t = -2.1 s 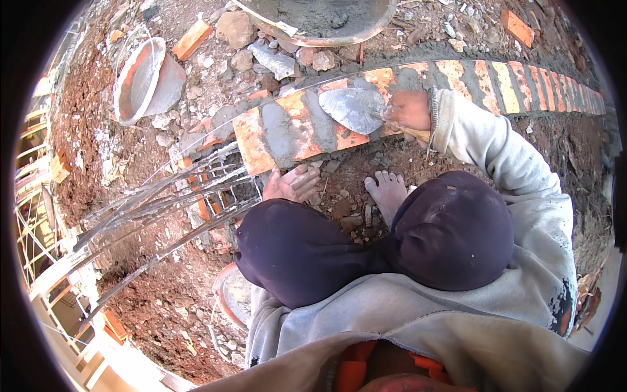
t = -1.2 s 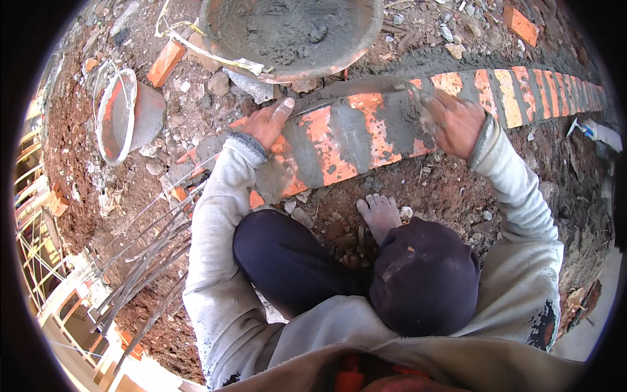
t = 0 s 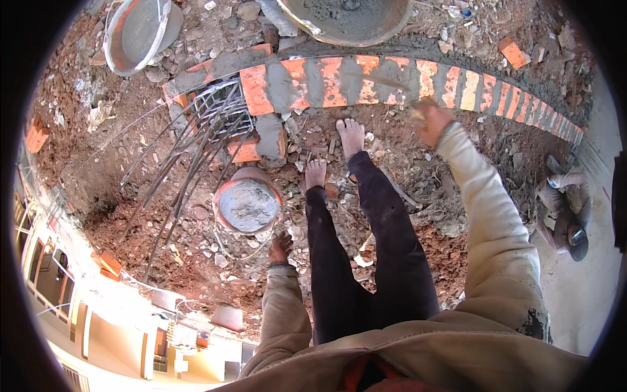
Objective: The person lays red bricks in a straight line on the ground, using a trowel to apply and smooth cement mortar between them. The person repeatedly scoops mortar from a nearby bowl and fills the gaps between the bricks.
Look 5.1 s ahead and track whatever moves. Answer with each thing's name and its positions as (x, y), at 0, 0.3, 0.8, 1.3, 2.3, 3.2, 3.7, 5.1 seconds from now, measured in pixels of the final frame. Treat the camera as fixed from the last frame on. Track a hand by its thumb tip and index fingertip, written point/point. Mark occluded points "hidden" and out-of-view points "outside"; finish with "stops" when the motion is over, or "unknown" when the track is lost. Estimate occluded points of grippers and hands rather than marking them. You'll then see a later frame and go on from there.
steel trowel with wooden handle: (394, 88) (293, 47) (311, 50) (308, 53) (425, 166) (329, 101) (417, 131) (396, 201)
left hand: (273, 233)/(283, 231) (297, 248)/(307, 244) (321, 263)/(332, 256) (326, 270)/(338, 262) (319, 68)/(314, 55) (311, 203)/(303, 193) (257, 103)/(259, 103) (291, 217)/(285, 210)
right hand: (415, 113)/(410, 100) (322, 68)/(320, 59) (337, 70)/(335, 61) (349, 74)/(340, 66) (425, 200)/(432, 186) (348, 129)/(355, 121) (412, 158)/(416, 159) (398, 231)/(408, 225)

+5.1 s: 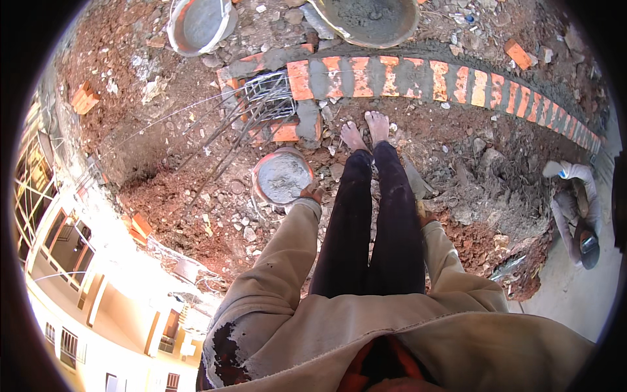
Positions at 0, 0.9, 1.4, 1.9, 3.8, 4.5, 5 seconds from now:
steel trowel with wooden handle: (415, 184) (464, 184) hidden hidden (413, 152) (291, 303) (263, 314)
mortar bucket with rope handle: (366, 16) (366, 16) (366, 16) (366, 16) (374, 320) (262, 370) (266, 383)
right hand: (416, 211)/(426, 208) (461, 209)/(468, 205) unknown

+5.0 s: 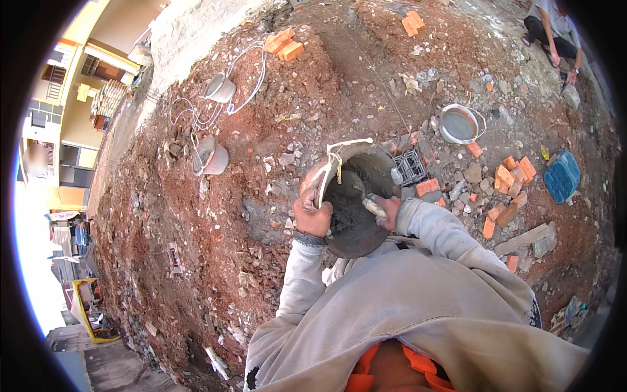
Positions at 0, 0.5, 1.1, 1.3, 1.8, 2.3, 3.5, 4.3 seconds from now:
steel trowel with wooden handle: (357, 188) (445, 223) (423, 220) (400, 192) (340, 197) (270, 215) (345, 131) (379, 259)
mortar bucket with rope handle: (351, 199) (360, 216) (377, 176) (346, 176) (227, 154) (221, 174) (229, 258) (266, 155)
left hand: (324, 206)/(324, 181) (400, 200)/(398, 189) (397, 180)/(396, 160) (364, 182)/(358, 161) (277, 187)/(272, 164) (218, 219)/(212, 205) (211, 280)/(210, 287) (246, 168)/(241, 168)
right hand: (382, 222)/(376, 199) (454, 232)/(442, 214) (435, 235)/(419, 225) (422, 221)/(405, 200) (356, 214)/(346, 198) (290, 229)/(282, 222) (349, 158)/(352, 148) (370, 279)/(377, 280)

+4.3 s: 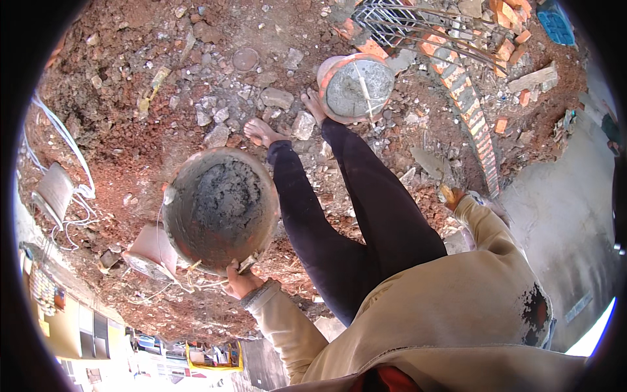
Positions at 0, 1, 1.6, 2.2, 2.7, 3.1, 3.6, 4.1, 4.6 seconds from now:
steel trowel with wooden handle: (433, 168) outside outside outside outside outside outside outside outside
mortar bucket with rope handle: (221, 210) outside outside outside outside outside outside outside outside
left hand: (234, 262)/(222, 260) outside outside outside outside outside outside outside outside
right hand: (444, 202)/(447, 197) (288, 14)/(293, 4) (250, 8)/(251, 2) outside outside outside (266, 5)/(268, 3) outside (262, 1)/(265, 2)

